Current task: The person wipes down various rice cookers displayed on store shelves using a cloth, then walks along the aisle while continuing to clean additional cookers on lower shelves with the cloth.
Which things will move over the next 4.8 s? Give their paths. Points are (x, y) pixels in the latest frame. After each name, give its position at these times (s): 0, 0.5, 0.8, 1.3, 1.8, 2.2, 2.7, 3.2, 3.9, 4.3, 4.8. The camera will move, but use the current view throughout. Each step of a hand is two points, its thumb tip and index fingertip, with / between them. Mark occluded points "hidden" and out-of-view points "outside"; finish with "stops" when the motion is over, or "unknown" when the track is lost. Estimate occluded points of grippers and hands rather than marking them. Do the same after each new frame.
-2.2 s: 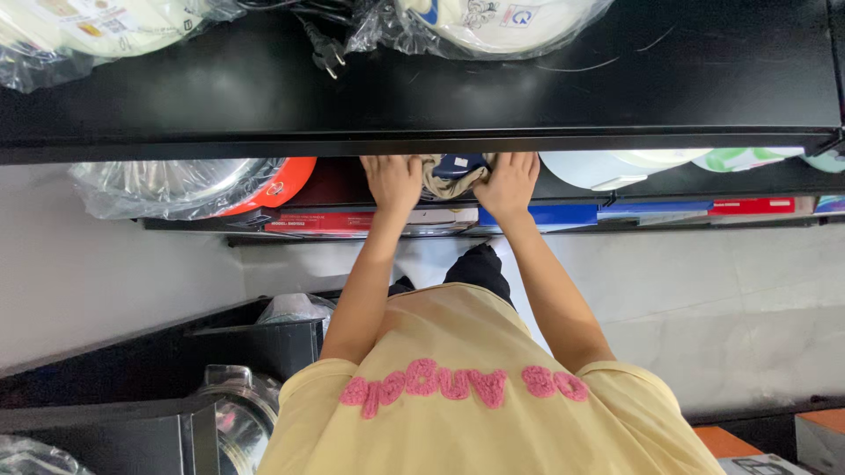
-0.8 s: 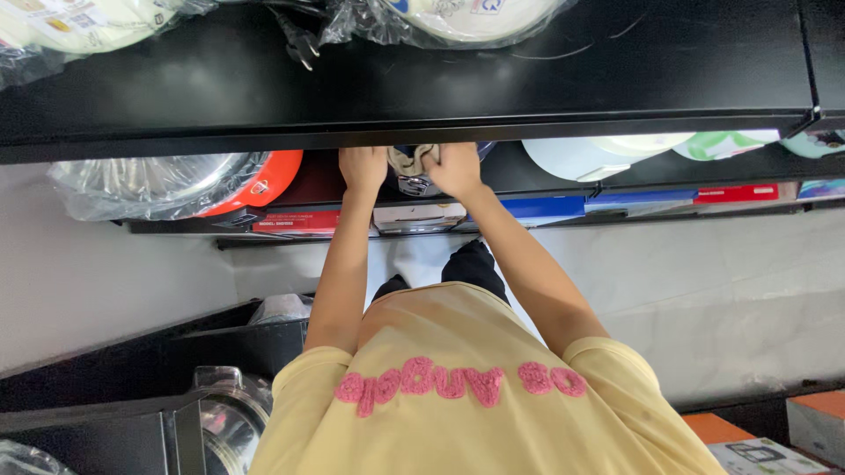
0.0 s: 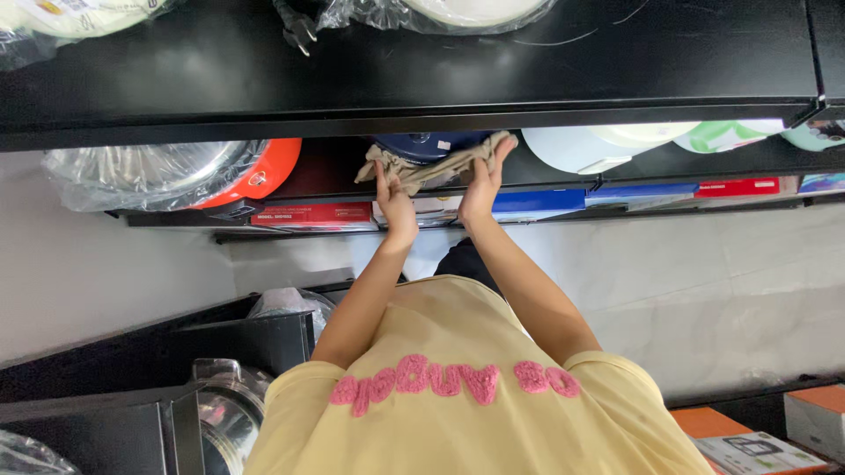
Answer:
beige cleaning cloth: (436, 169) (440, 178) (434, 210) (404, 169) (373, 180) (379, 186) (450, 220) (523, 199) (631, 129) (567, 138) (572, 140)
left hand: (397, 179)/(384, 163) (408, 181)/(409, 172) (411, 204)/(413, 190) (367, 177)/(357, 159) (335, 164)/(333, 152) (339, 156)/(355, 156) (416, 217)/(424, 207) (497, 189)/(495, 173) (590, 123)/(584, 106) (537, 120)/(522, 101) (553, 142)/(550, 114)
right hand: (483, 161)/(505, 146) (480, 172)/(468, 160) (472, 199)/(456, 186) (453, 170)/(433, 154) (417, 179)/(402, 164) (420, 183)/(405, 171) (493, 219)/(480, 201) (569, 215)/(561, 194) (664, 136)/(651, 120) (591, 121)/(623, 89) (600, 111)/(601, 98)

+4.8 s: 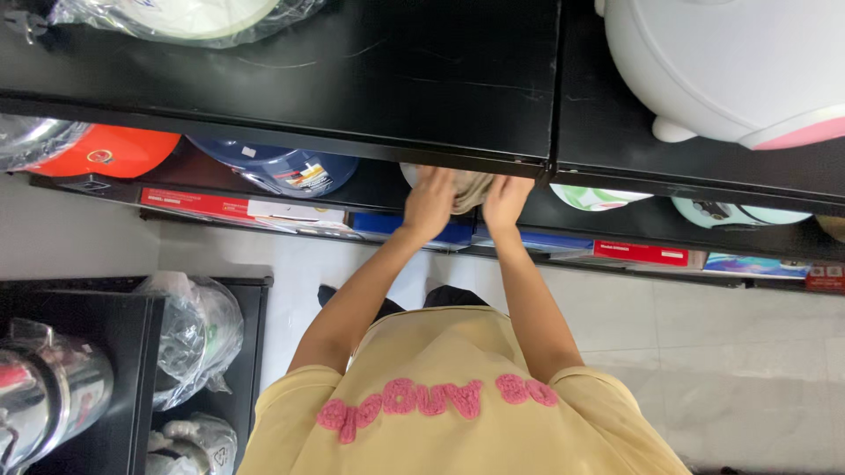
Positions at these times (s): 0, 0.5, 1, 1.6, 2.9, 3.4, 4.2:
beige cleaning cloth: (469, 190) (433, 185) (404, 200) (429, 200) (496, 217) (496, 219) (539, 219)
left hand: (450, 189)/(450, 162) (420, 182)/(408, 158) (407, 193)/(408, 192) (421, 184)/(418, 171) (464, 211)/(457, 192) (492, 222)/(484, 212) (533, 216)/(530, 214)
right hand: (499, 168)/(503, 156) (458, 181)/(471, 155) (433, 217)/(415, 196) (442, 211)/(434, 189) (545, 236)/(562, 223) (522, 223)/(539, 193) (581, 184)/(573, 175)

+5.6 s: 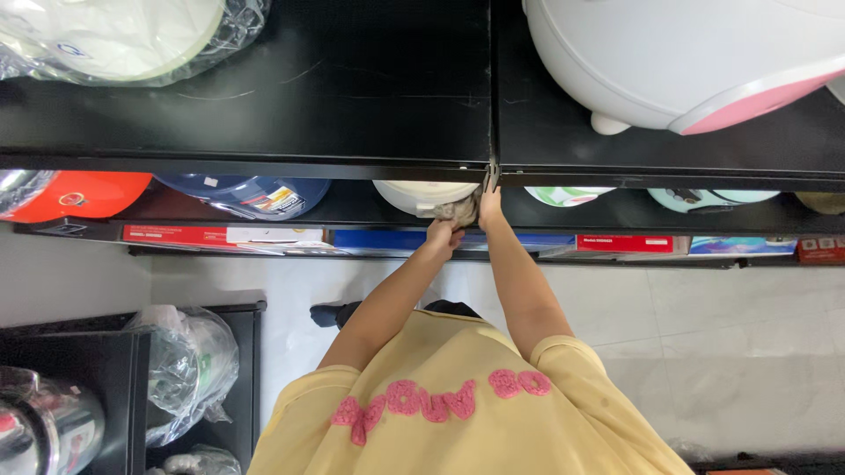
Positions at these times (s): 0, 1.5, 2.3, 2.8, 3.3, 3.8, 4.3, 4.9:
beige cleaning cloth: (461, 208) (434, 213) (499, 238) (578, 207) (607, 208) (575, 176) (553, 155) (535, 180)
left hand: (458, 209)/(457, 206) (422, 216)/(418, 209) (470, 229)/(466, 229) (566, 212)/(567, 204) (536, 180)/(513, 146) (534, 170)/(517, 141) (547, 177)/(533, 146) (497, 201)/(479, 176)
right hand: (490, 170)/(488, 164) (452, 201)/(451, 189) (551, 238)/(541, 228) (594, 203)/(575, 197) (627, 198)/(602, 195) (576, 176)/(584, 156) (556, 141)/(560, 139) (506, 153)/(514, 149)

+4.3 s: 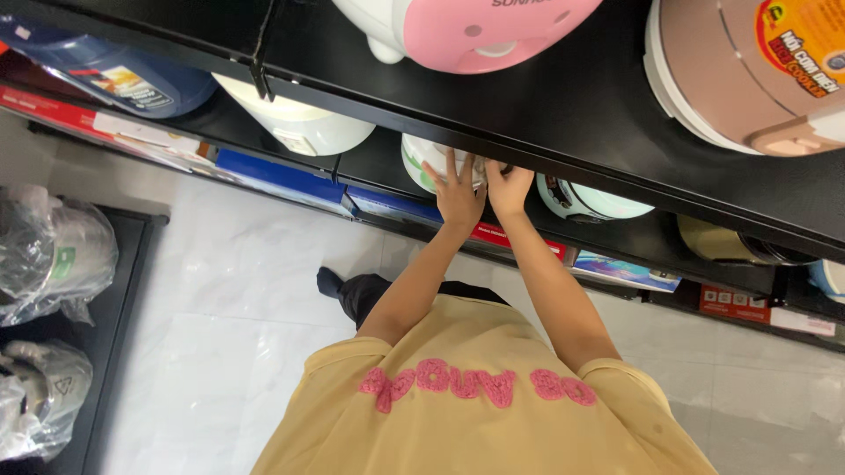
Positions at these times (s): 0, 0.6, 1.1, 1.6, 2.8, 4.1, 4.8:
beige cleaning cloth: (483, 169) (463, 190) (448, 206) (492, 195) (450, 184) (392, 178) (445, 209)
left hand: (479, 190)/(469, 155) (429, 202)/(422, 172) (419, 215)/(424, 185) (393, 219)/(405, 210) (386, 211)/(396, 205) (377, 224)/(382, 219) (397, 229)/(399, 222)
right hand: (489, 155)/(494, 154) (442, 155)/(454, 153) (456, 213)/(455, 193) (482, 195)/(512, 175) (447, 208)/(446, 187) (402, 202)/(401, 188) (445, 228)/(446, 219)

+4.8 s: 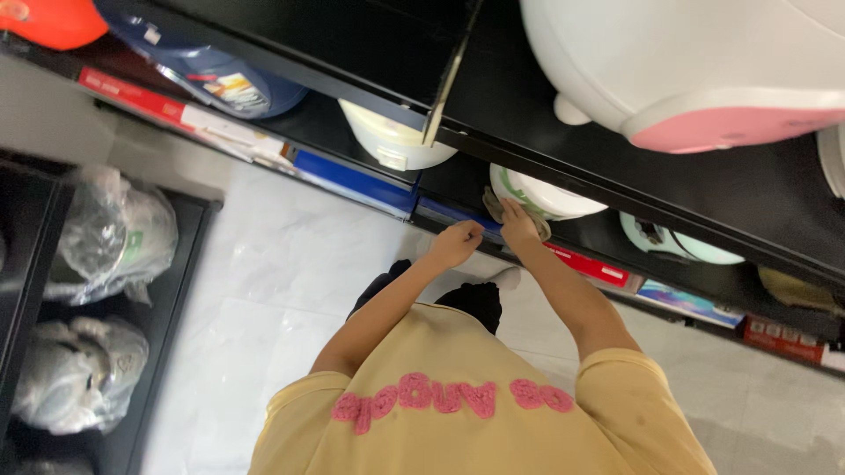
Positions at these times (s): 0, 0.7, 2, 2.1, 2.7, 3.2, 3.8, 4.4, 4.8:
beige cleaning cloth: (515, 215) (508, 208) (534, 229) (543, 227) (510, 250) (523, 233) (540, 209) (515, 191) (498, 224)
left hand: (479, 236)/(479, 229) (469, 234)/(472, 226) (480, 248)/(484, 236) (492, 241)/(497, 226) (490, 241)/(510, 210) (461, 249)/(462, 229) (457, 248)/(456, 235) (469, 222)/(474, 215) (484, 205)/(502, 215)
right hand: (514, 234)/(514, 225) (510, 206)/(517, 196) (533, 241)/(552, 217) (537, 236)/(554, 215) (512, 254)/(519, 227) (532, 199)/(547, 181) (549, 184)/(555, 180) (501, 198)/(512, 185) (504, 238)/(519, 209)

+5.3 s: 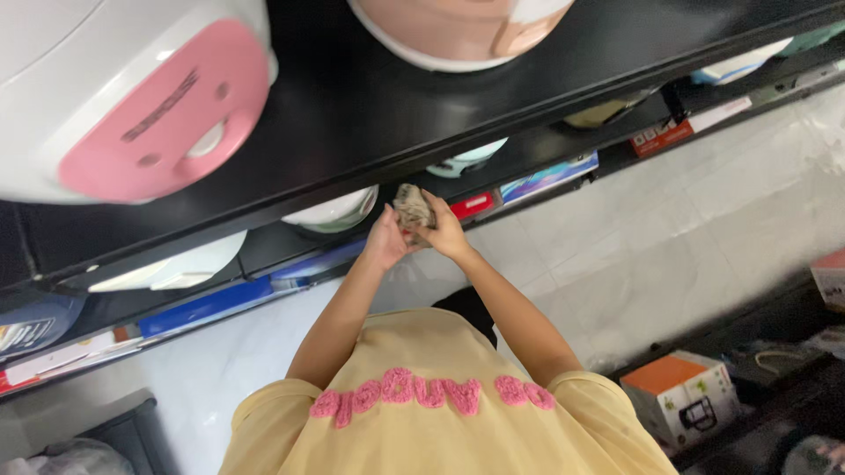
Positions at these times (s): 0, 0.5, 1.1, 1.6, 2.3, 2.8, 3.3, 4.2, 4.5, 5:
beige cleaning cloth: (413, 211) (497, 159) hidden hidden (410, 180) (469, 229) (440, 185) (461, 175) (462, 167) (464, 153)
left hand: (389, 204)/(414, 204) (431, 183)/(431, 179) (417, 202)/(422, 195) (407, 201)/(414, 195) (384, 204)/(390, 195) (406, 211)/(406, 203) (441, 198)/(423, 168) (419, 212)/(412, 202) (413, 209)/(407, 200) (408, 215)/(405, 205)
right hand: (415, 226)/(424, 187) (490, 151)/(500, 138) (434, 152)/(438, 152) (439, 152)/(448, 150) (430, 190)/(422, 181) (480, 212)/(468, 205) (450, 162)/(453, 146) (462, 152)/(460, 153) (437, 155)/(442, 150) (462, 149)/(457, 134)

